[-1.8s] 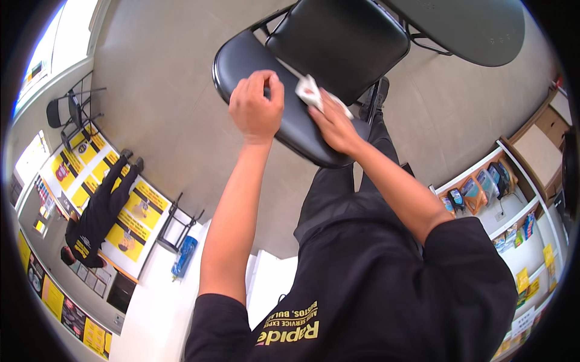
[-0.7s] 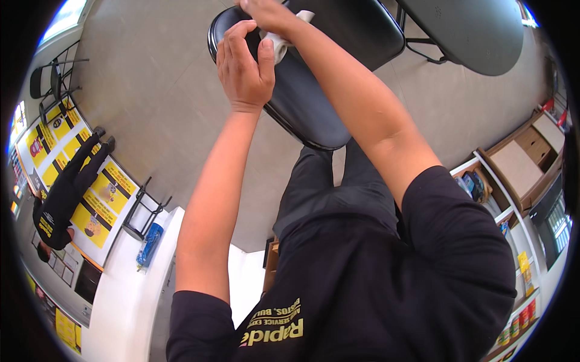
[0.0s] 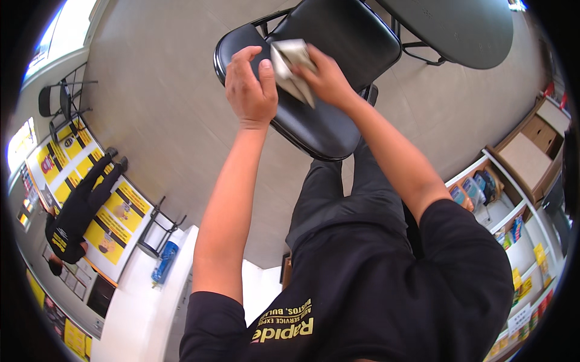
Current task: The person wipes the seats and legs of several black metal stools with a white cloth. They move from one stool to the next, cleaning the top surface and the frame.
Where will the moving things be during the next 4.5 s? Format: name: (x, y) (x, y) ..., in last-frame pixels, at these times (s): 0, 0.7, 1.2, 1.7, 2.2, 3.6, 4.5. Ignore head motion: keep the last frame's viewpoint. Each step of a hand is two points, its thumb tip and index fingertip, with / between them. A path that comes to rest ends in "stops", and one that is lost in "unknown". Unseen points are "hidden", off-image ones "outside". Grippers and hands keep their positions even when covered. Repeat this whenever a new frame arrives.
white cloth: (292, 67) (347, 161) (241, 46) (348, 122) (425, 150) (539, 103) (523, 152)
left hand: (265, 61)/(258, 50) (261, 62)/(249, 45) (258, 60)/(253, 47) (258, 57)/(252, 49) (331, 84)/(336, 79) (524, 88)/(516, 84) (520, 148)/(516, 143)
right hand: (291, 67)/(297, 58) (359, 163)/(347, 162) (249, 67)/(242, 51) (356, 134)/(350, 122) (433, 159)/(425, 141) (543, 107)/(539, 102) (527, 145)/(516, 138)

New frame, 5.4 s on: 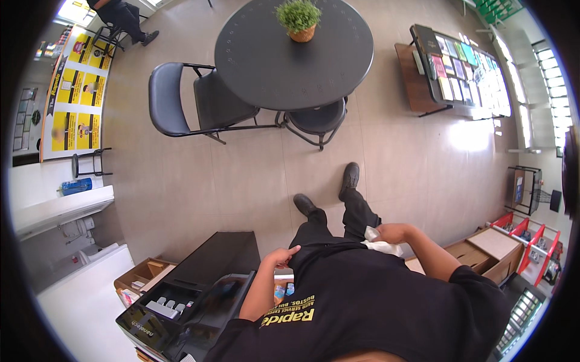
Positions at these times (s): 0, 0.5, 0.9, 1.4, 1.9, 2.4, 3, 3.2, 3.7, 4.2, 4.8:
white cloth: (381, 243) (383, 227) (347, 108) (326, 107) (332, 106) (335, 109) (317, 120) (359, 112) (335, 99) (321, 133) (352, 94)
left hand: (298, 248)/(290, 262) (306, 251)/(299, 254) (294, 106)/(290, 99) (294, 98)/(284, 95) (298, 103)/(287, 98) (299, 103)/(293, 97) (289, 107)/(294, 102) (290, 107)/(293, 103) (292, 108)/(296, 103) (287, 103)/(295, 103) (289, 103)/(292, 100)
right hand: (370, 244)/(373, 243) (372, 221)/(375, 219) (346, 106)/(351, 101) (327, 113)/(326, 104) (330, 110)/(326, 100) (335, 112)/(334, 101) (318, 122)/(318, 115) (366, 107)/(362, 103) (311, 92)/(322, 82) (317, 146)/(308, 136) (342, 86)/(346, 84)

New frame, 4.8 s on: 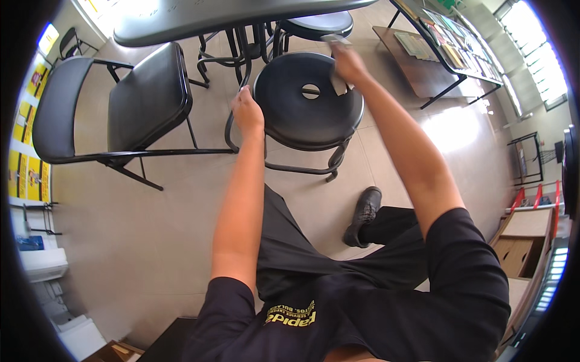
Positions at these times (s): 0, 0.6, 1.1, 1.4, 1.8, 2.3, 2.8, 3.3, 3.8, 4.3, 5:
white cloth: (339, 63) (313, 119) (313, 45) (309, 75) (328, 118) (365, 128) (329, 77) (292, 169) (289, 166) (244, 90) (262, 58)
left hand: (234, 93)/(240, 92) (237, 90)/(230, 87) (267, 79)/(260, 68) (272, 80)/(267, 71) (269, 77)/(264, 71) (265, 81)/(264, 76) (273, 88)/(268, 78) (267, 80)/(267, 74) (276, 163)/(292, 154) (253, 101)/(243, 94) (261, 56)/(260, 55)
right hand: (322, 51)/(325, 52) (283, 145)/(270, 122) (313, 37)/(316, 41) (293, 90)/(286, 71) (312, 134)/(309, 111) (376, 123)/(358, 118) (318, 87)/(315, 70) (297, 165)/(288, 149) (293, 140)/(284, 142) (297, 104)/(299, 91) (291, 113)/(293, 96)

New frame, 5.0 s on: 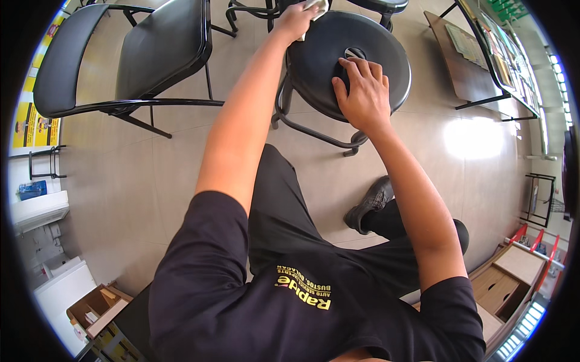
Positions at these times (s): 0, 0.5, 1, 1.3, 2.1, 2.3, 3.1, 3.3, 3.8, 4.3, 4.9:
white cloth: (314, 11) (280, 76) (276, 82) (266, 89) (269, 84) (267, 108) (338, 144) (292, 125) (343, 147) (272, 91) (284, 89)
left hand: (313, 9)/(312, 8) (278, 88)/(280, 77) (301, 87)/(290, 74) (288, 89)/(275, 85) (294, 93)/(285, 77) (274, 109)/(264, 103) (342, 136)/(342, 142) (303, 118)/(302, 122) (350, 143)/(349, 151) (283, 94)/(275, 92) (304, 60)/(301, 48)
right hand: (336, 79)/(342, 60) (338, 78)/(345, 61) (335, 78)/(345, 66) (334, 76)/(343, 65) (336, 77)/(343, 68) (333, 77)/(339, 65) (343, 77)/(347, 59) (343, 78)/(348, 60) (343, 77)/(347, 60) (344, 78)/(345, 60) (349, 82)/(348, 63)

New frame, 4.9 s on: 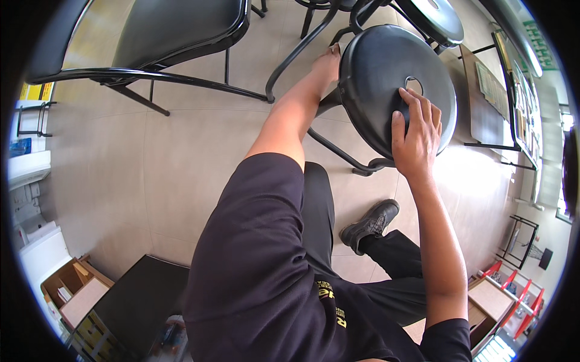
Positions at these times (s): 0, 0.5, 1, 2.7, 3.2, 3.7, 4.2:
white cloth: (309, 88) (319, 89) (297, 111) (407, 178) (362, 156) (386, 141) (362, 151)
left hand: (338, 62)/(337, 48) (311, 95)/(319, 95) (302, 126)/(296, 105) (408, 162)/(401, 168) (403, 119)/(405, 97) (377, 117)/(388, 94) (361, 155)/(397, 122)
right hand: (401, 114)/(405, 92) (405, 113)/(408, 92) (404, 112)/(408, 91) (388, 187)/(405, 150) (342, 167)/(363, 157) (385, 147)/(381, 141) (346, 159)/(348, 156)

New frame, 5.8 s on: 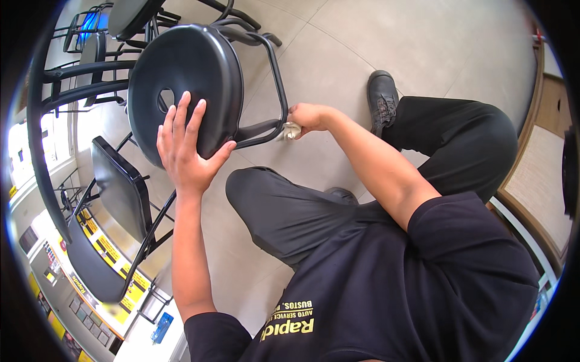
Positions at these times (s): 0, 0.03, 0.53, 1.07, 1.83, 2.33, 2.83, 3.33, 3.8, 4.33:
white cloth: (289, 131) (289, 128) (280, 40) (257, 38) (266, 46) (242, 26) (185, 6) (211, 41) (225, 139) (196, 57)
left hand: (231, 142)/(204, 101) (231, 142)/(203, 101) (230, 143)/(202, 102) (230, 149)/(202, 111) (233, 144)/(203, 105) (235, 138)/(210, 101) (237, 134)/(212, 95) (241, 135)/(207, 95) (176, 128)/(146, 103) (149, 134)/(129, 116)
right hand: (291, 122)/(287, 126) (290, 118)/(284, 124) (282, 38)/(280, 42) (265, 40)/(261, 38) (276, 48)/(265, 43) (245, 30)/(239, 34) (188, 11)/(186, 4) (222, 52)/(212, 33) (243, 166)/(218, 150) (206, 77)/(191, 61)

